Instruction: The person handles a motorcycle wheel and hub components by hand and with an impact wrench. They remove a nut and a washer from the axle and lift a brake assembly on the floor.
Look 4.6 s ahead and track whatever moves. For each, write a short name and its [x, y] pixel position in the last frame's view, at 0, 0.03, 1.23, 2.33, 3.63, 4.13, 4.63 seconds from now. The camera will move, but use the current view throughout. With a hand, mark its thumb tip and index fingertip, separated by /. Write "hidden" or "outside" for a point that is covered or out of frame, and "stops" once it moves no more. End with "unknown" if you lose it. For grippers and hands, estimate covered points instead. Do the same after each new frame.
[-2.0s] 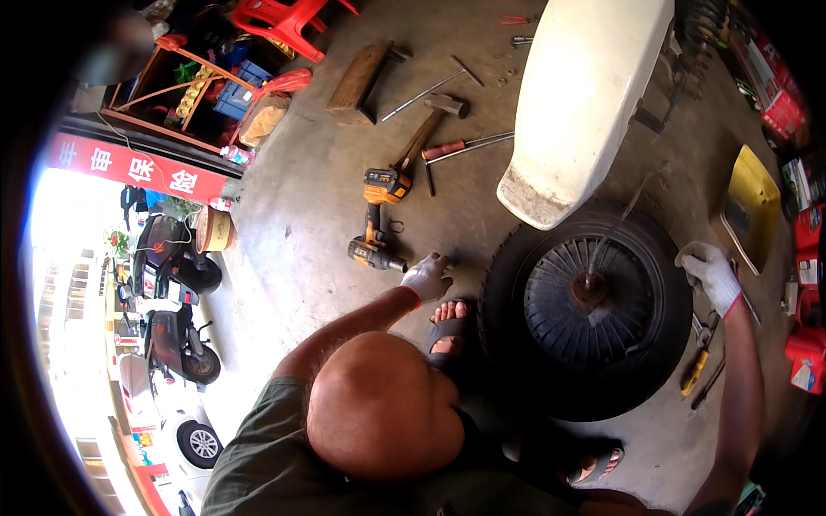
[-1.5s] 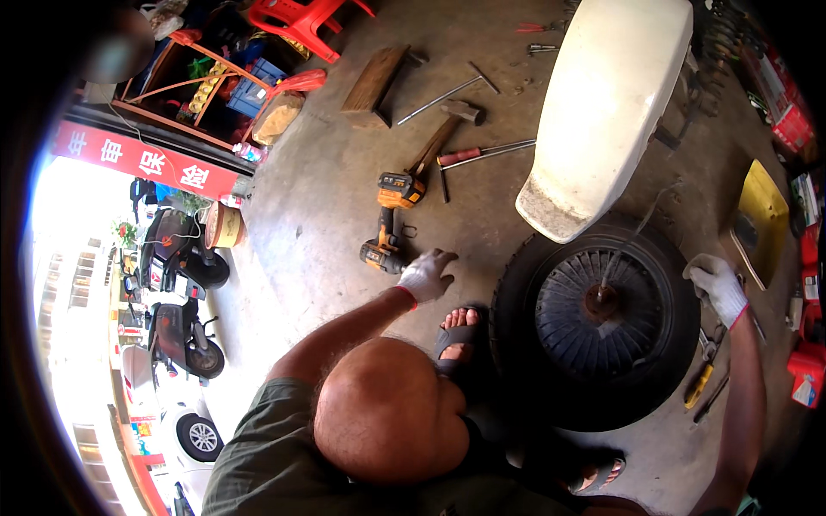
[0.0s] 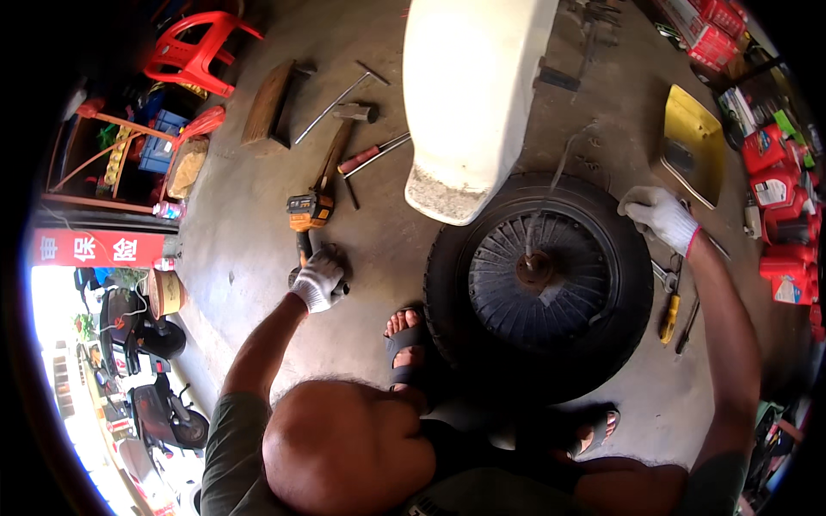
orange and black impact wrench: [305, 237] [304, 237] [333, 287] [464, 305] [776, 403] [749, 319] [719, 284]
low wooden stool: [271, 104] [271, 104] [271, 104] [271, 104] [283, 124] [245, 268] hidden
left hand: [340, 290]/[337, 274] [341, 289]/[338, 274] [254, 199]/[296, 217] [370, 223]/[357, 220] [262, 141]/[266, 141] [228, 297]/[229, 293] [378, 346]/[373, 343]
right hand: [630, 210]/[624, 214] [630, 209]/[625, 215] [356, 306]/[348, 249] [468, 372]/[466, 357] [760, 366]/[759, 342] [742, 320]/[742, 303] [719, 285]/[709, 271]

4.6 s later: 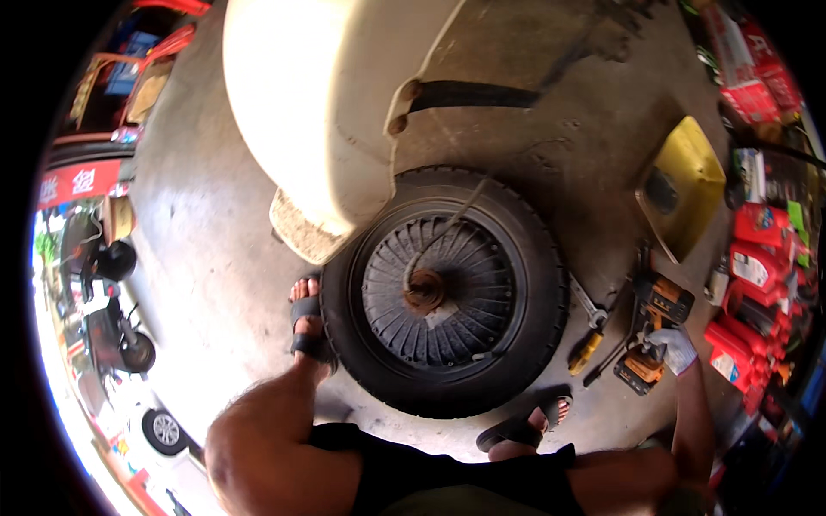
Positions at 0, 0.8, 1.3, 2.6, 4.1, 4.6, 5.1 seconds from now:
motorcycle wheel with black tire: [441, 292] [441, 292] [441, 292] [445, 297] [518, 374] [571, 310] [580, 289]
orange and black impact wrench: [654, 334] [647, 333] [642, 316] [621, 391] stops
left hand: [297, 300]/[295, 294] [312, 311]/[312, 303] [315, 345]/[314, 334] [378, 308]/[378, 293] [561, 476]/[485, 430] [526, 375]/[526, 357] [495, 360]/[498, 349]
right hand: [652, 338]/[648, 318] [644, 333]/[643, 322] [653, 319]/[658, 306] [516, 410]/[516, 382] [560, 446]/[588, 358] [639, 345]/[691, 270] [648, 337]/[699, 260]

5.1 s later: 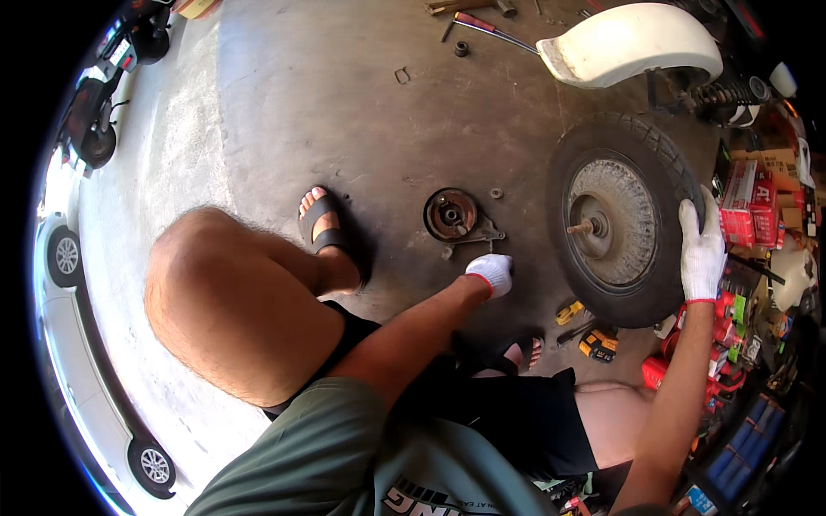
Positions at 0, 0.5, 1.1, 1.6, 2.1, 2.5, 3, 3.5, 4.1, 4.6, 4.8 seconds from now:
left hand: [507, 278]/[508, 273] [497, 278]/[498, 272] [497, 278]/[497, 272] [498, 279]/[499, 273] [497, 279]/[497, 274] [498, 279]/[499, 273] [566, 235]/[555, 210] [590, 234]/[584, 214] [570, 238]/[569, 223] [509, 244]/[507, 232] [504, 228]/[503, 213]

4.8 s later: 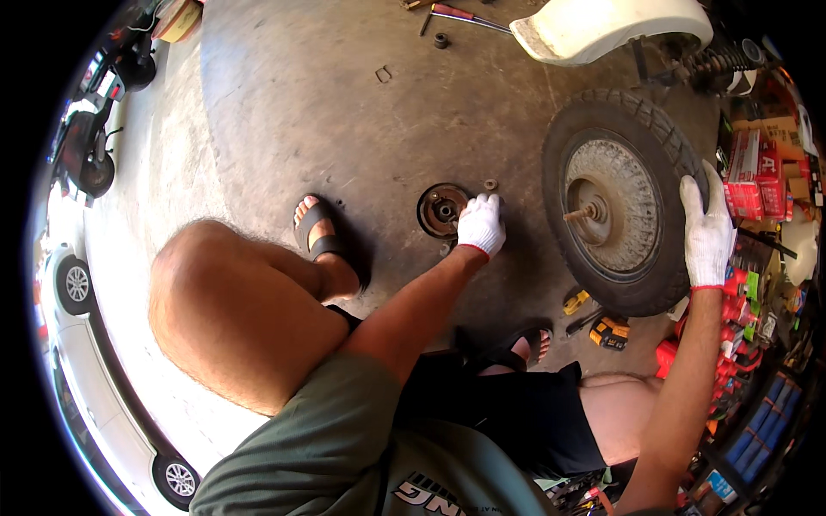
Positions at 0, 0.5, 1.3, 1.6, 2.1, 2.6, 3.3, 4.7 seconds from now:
left hand: [500, 219]/[498, 204] [487, 194]/[488, 180] [455, 137]/[446, 130] [422, 103]/[415, 98] [404, 108]/[400, 96] [416, 158]/[413, 152] [437, 212]/[413, 212] [444, 201]/[440, 196]
right hand: [689, 178]/[708, 163] [690, 184]/[708, 168] [691, 191]/[708, 169] [694, 201]/[707, 174] [698, 199]/[710, 174] [692, 184]/[708, 168] [687, 178]/[705, 165] [685, 179]/[706, 166]

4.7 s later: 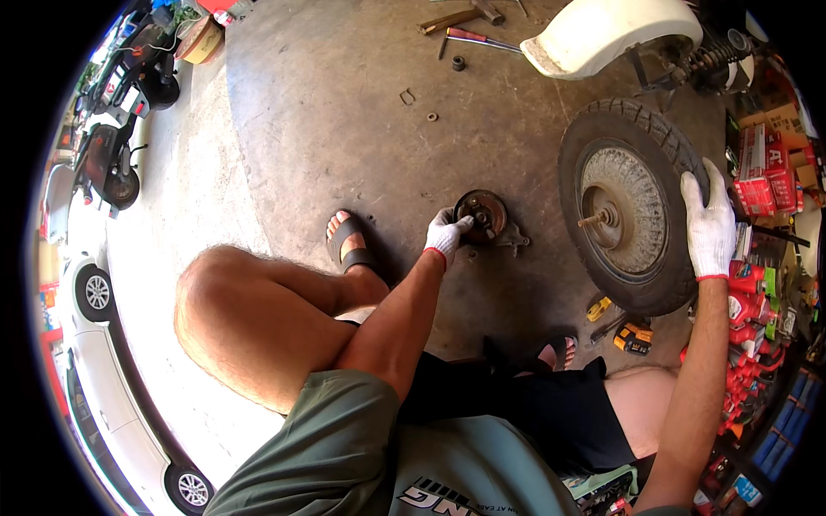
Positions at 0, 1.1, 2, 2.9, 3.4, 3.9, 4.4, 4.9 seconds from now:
round drum brake assembly: [480, 218] [478, 222] [463, 176] [458, 152] stops
flat metal washer: hidden hidden hidden hidden hidden hidden [598, 220] [549, 207]
left hand: [470, 215]/[466, 210] [455, 216]/[460, 215] [441, 165]/[444, 171] [603, 227]/[590, 208] [604, 224]/[590, 210] [608, 224]/[592, 208] [598, 227]/[584, 216] [571, 211]/[565, 211]

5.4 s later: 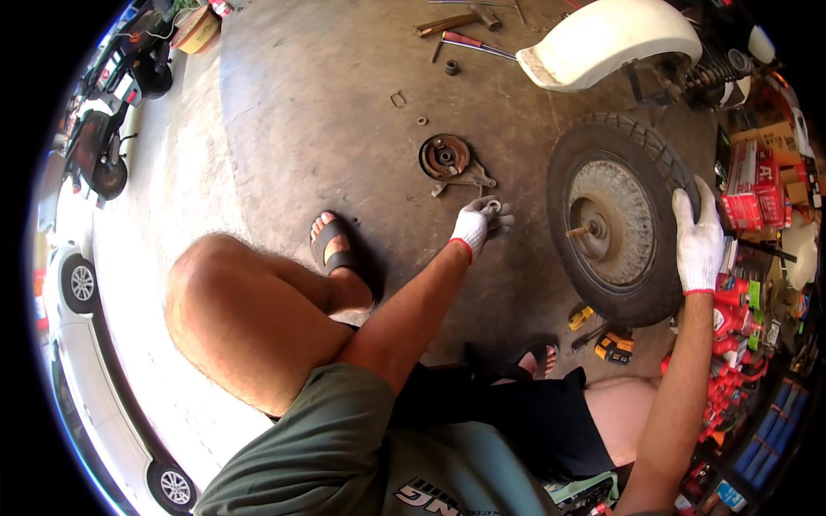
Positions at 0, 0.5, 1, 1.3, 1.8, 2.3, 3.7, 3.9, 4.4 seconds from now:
flat metal washer: [493, 206] [481, 202] [483, 200] [486, 199] [493, 199] [499, 201] [442, 156] hidden hidden
left hand: [495, 202]/[499, 200] [480, 199]/[479, 200] [480, 199]/[481, 200] [482, 200]/[485, 201] [488, 200]/[489, 201] [491, 201]/[495, 202] [439, 155]/[432, 150] [448, 159]/[443, 154] [445, 157]/[439, 153]

